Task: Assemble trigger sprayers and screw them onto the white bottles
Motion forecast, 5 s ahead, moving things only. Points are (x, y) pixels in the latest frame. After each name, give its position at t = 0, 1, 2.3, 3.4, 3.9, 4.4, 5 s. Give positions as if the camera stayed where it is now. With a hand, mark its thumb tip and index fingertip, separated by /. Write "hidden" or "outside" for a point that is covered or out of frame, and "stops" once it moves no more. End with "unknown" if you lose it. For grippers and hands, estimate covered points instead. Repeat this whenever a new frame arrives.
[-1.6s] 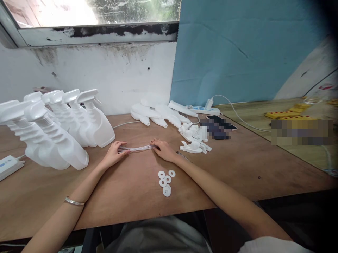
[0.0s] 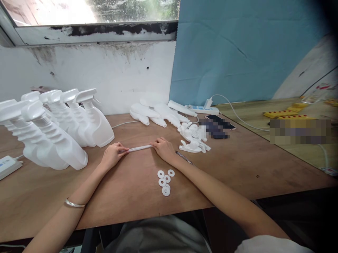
bundle of thin white dip tubes: (137, 148) (136, 144) (136, 143) (122, 148) stops
white trigger sprayer head: (189, 148) (189, 148) (192, 154) (158, 141) (149, 146) (144, 149) (140, 149)
white ring gasket: (162, 182) (162, 182) (162, 182) (162, 182) (162, 182) (152, 180) (149, 177)
left hand: (129, 151)/(129, 150) (122, 149)/(125, 144) (124, 148)/(126, 145) (139, 164)/(143, 164) (142, 177)/(161, 179) (151, 183)/(151, 181) (150, 175)/(147, 176)
right hand: (152, 145)/(151, 145) (165, 143)/(163, 138) (168, 147)/(169, 142) (165, 144)/(162, 140) (153, 146)/(154, 144) (153, 151)/(147, 148) (147, 156)/(143, 149)

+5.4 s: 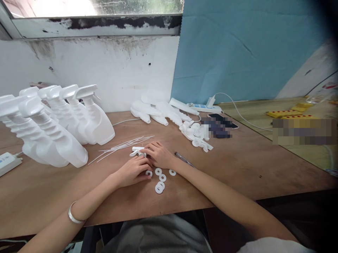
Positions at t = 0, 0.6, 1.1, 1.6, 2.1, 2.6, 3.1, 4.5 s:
white trigger sprayer head: (138, 151) (140, 154) (140, 157) (141, 155) (139, 156) (139, 157) stops
white ring gasket: (149, 173) (144, 159) (143, 159) (144, 155) (143, 154) (142, 154) (142, 155) (143, 157)
left hand: (151, 177)/(152, 173) (144, 160)/(142, 161) (143, 157)/(142, 157) (142, 155)/(141, 153) (143, 157)/(141, 155) (143, 160)/(140, 156) (144, 162)/(141, 158) (146, 163)/(142, 157)
right hand: (148, 157)/(141, 152) (145, 162)/(142, 156) (143, 163)/(142, 156) (144, 160)/(142, 153) (145, 158)/(143, 154) (146, 159)/(145, 157) (146, 161)/(145, 158) (149, 161)/(145, 155)

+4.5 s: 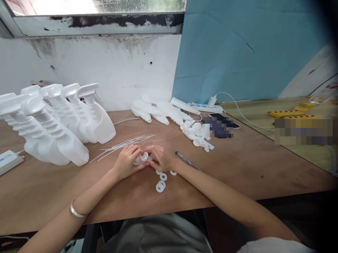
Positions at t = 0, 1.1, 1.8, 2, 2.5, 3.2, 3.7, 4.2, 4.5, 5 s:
white trigger sprayer head: (141, 159) (146, 160) (148, 158) (148, 158) (146, 158) stops
single white dip tube: hidden (125, 143) (126, 140) (131, 126) (151, 129) (147, 130) (146, 128) (143, 124) (143, 126) (146, 126)
right hand: (149, 160)/(146, 155) (147, 145)/(144, 139) (153, 139)/(151, 140) (154, 137)/(151, 138) (148, 140)/(149, 142) (147, 144)/(147, 143) (147, 145)/(146, 145) (146, 148)/(145, 149) stops

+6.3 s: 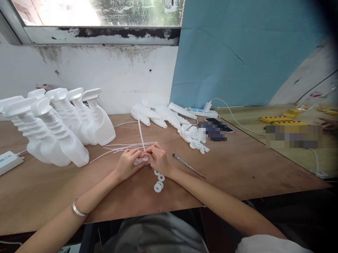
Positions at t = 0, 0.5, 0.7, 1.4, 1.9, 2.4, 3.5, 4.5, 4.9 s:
white trigger sprayer head: (142, 160) (141, 160) (142, 158) (146, 159) (145, 158) (145, 160) (144, 160) (141, 157) (128, 146)
single white dip tube: (140, 131) (140, 130) (141, 130) (149, 134) (149, 135) (146, 133) (144, 131) hidden hidden
white plastic bottle: (182, 110) (182, 110) (182, 110) (182, 110) (177, 108) hidden (159, 11) (163, 119) (169, 128)
left hand: (146, 160)/(141, 159) (146, 161)/(141, 159) (145, 160)/(141, 159) (144, 161)/(146, 156) (144, 161)/(146, 156) (145, 163)/(146, 158) (144, 162)/(145, 157) (144, 158)/(139, 148) (132, 144)/(131, 141)
right hand: (147, 152)/(147, 156) (145, 154)/(145, 155) (148, 151)/(144, 151) (191, 113)/(193, 107) (183, 114)/(186, 109) unknown

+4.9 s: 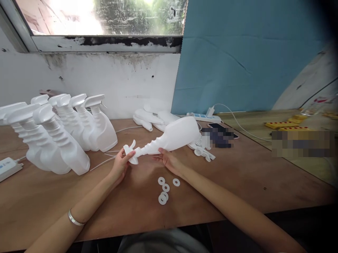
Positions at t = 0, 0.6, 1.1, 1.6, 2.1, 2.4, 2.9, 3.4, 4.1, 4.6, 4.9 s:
white trigger sprayer head: (131, 153) (133, 155) (133, 155) (132, 154) (132, 155) (133, 156) (132, 156) (133, 156) (133, 160) (132, 159) (129, 157)
white plastic bottle: (174, 136) (173, 139) (173, 139) (172, 138) (172, 139) (171, 139) (171, 139) (172, 139) (169, 138) (167, 138) (160, 137)
left hand: (135, 151)/(133, 147) (135, 150)/(139, 154) (136, 152)/(139, 152) (139, 154)/(137, 151) (138, 153)/(138, 151) (137, 152)/(140, 154) (139, 154)/(138, 152) (137, 151)/(140, 153) (141, 156)/(146, 162) (145, 160)/(145, 161) (137, 152)/(140, 158)
right hand: (159, 149)/(156, 145) (157, 153)/(154, 150) (157, 153)/(156, 151) (161, 148)/(159, 147) (156, 154)/(156, 151) (155, 155)/(155, 152) (154, 155)/(154, 153) (155, 155)/(154, 153) (155, 154)/(154, 152) (155, 153)/(154, 152) (154, 161)/(153, 149)

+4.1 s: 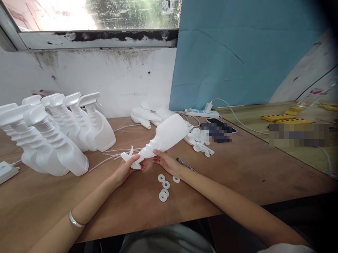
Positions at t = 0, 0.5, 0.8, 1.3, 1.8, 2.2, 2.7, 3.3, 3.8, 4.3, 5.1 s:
white trigger sprayer head: (132, 159) (131, 157) (127, 156) (130, 159) (133, 162) (135, 167) (133, 163) (129, 164) (127, 147) (162, 93) (161, 92)
white plastic bottle: (167, 135) (165, 135) (158, 134) (169, 142) (167, 140) (167, 140) (165, 139) (169, 134) (162, 122) (160, 125) (144, 140)
left hand: (140, 155)/(145, 160) (144, 159)/(144, 159) (135, 151)/(139, 156) (138, 154)/(141, 161) (144, 163)/(143, 166) (144, 166)/(145, 163) (143, 161)/(142, 161) (141, 161)/(140, 168) (141, 158)/(139, 158) (127, 155)/(124, 146) (141, 160)/(138, 148)
right hand: (154, 152)/(153, 150) (154, 151)/(152, 150) (152, 159)/(151, 147) (156, 157)/(152, 147) (156, 152)/(152, 151) (155, 152)/(153, 152) (153, 154)/(147, 155) (146, 160)/(139, 159) (136, 138)/(129, 135) (152, 105)/(156, 100) (154, 97)/(147, 107)

